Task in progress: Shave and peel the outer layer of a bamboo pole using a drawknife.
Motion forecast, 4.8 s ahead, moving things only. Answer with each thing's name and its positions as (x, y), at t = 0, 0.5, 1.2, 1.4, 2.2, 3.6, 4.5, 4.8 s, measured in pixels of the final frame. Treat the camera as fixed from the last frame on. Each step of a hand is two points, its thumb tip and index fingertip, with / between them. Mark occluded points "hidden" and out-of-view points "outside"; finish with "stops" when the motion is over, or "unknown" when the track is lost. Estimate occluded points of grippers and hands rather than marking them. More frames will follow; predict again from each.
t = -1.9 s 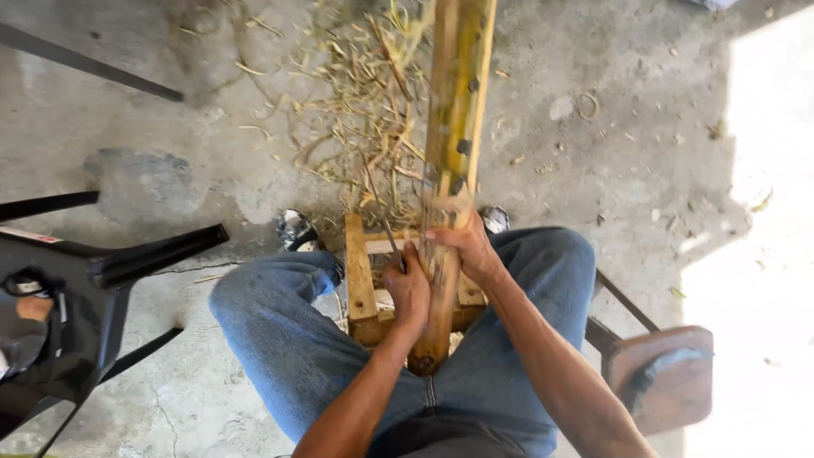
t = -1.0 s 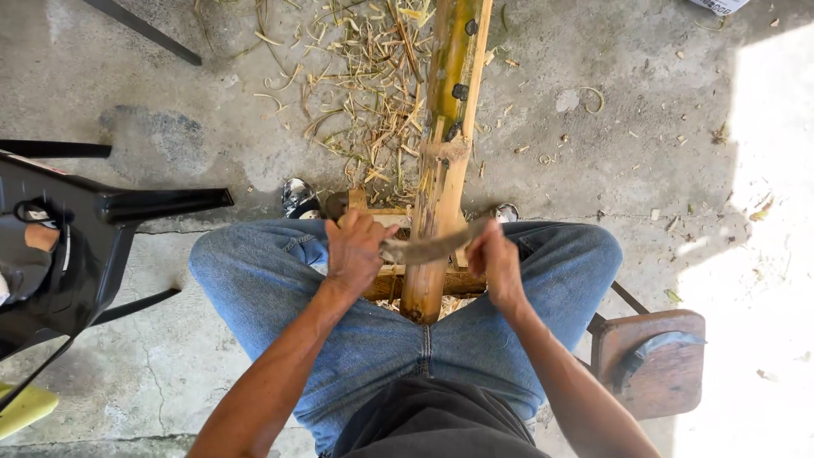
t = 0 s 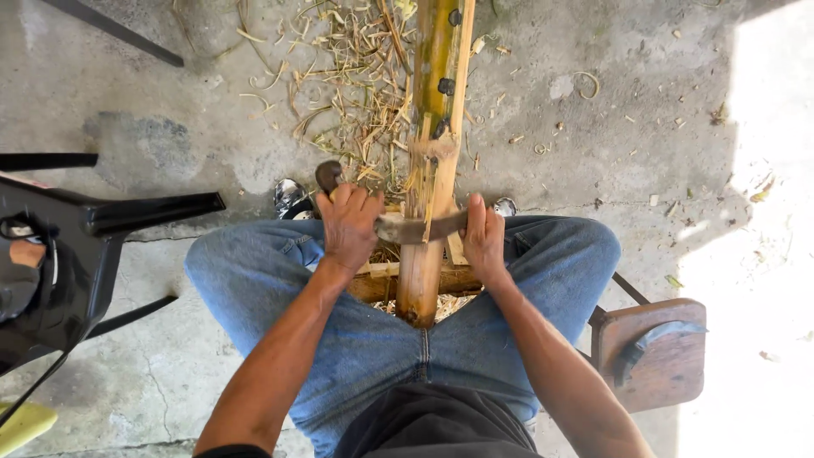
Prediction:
curved knife with wooden handle: (404, 230) (411, 180) (417, 200) (420, 145) (418, 239) (422, 164) (428, 149) (426, 189)
left hand: (377, 195)/(381, 190) (381, 149)/(386, 146) (394, 171)/(391, 174) (391, 136)/(395, 133) (394, 206)/(397, 204) (410, 150)/(406, 154) (406, 131)/(409, 131) (401, 171)/(407, 167)
right hand: (471, 195)/(472, 203) (494, 134)/(480, 162) (494, 162)/(481, 191) (501, 129)/(488, 158) (490, 202)/(478, 224) (501, 143)/(480, 172) (519, 102)/(498, 135) (509, 152)/(492, 169)

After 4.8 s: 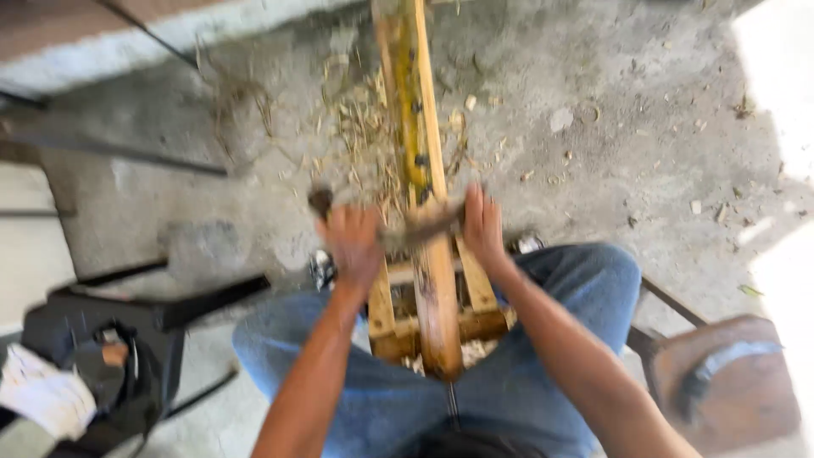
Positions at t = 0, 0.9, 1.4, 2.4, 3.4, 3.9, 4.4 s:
curved knife with wooden handle: (402, 237) (406, 267) (404, 273) (397, 213) (406, 281) (406, 268) (410, 282)
left hand: (373, 224)/(377, 220) (371, 246)/(377, 242) (367, 243)/(369, 245) (364, 204)/(365, 206) (378, 266)/(374, 269) (371, 250)/(373, 253) (382, 257)/(381, 261)
right hand: (475, 189)/(466, 206) (466, 218)/(469, 232) (463, 239)/(471, 220) (468, 171)/(463, 200) (462, 244)/(463, 260) (463, 231)/(464, 222) (474, 239)/(470, 256)

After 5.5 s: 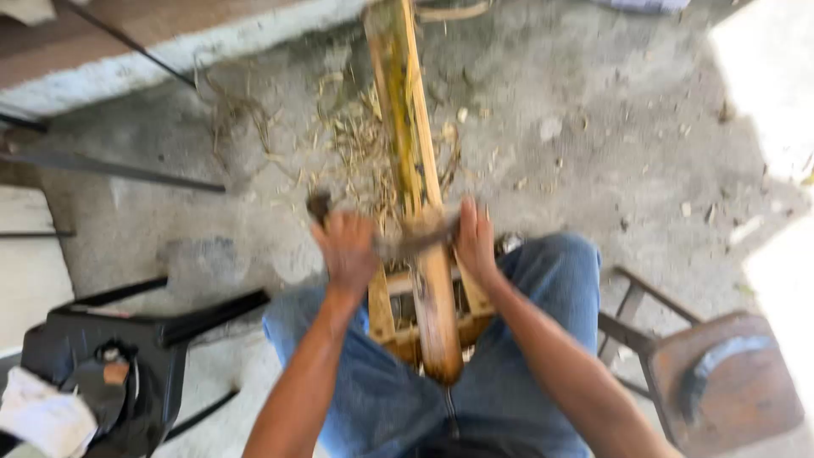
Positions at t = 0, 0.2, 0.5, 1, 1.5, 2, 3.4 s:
curved knife with wooden handle: (398, 247) (397, 235) (391, 206) (395, 236) (382, 149) (384, 159) (396, 214)
left hand: (371, 235)/(373, 235) (367, 218)/(369, 216) (363, 208)/(368, 205) (361, 213)/(365, 218) (354, 126)/(355, 136) (367, 128)/(357, 140) (371, 192)/(370, 188)
right hand: (469, 202)/(460, 224) (460, 195)/(461, 193) (461, 171)/(457, 200) (465, 191)/(455, 220) (450, 112)/(441, 115) (464, 128)/(450, 155) (462, 165)/(461, 188)

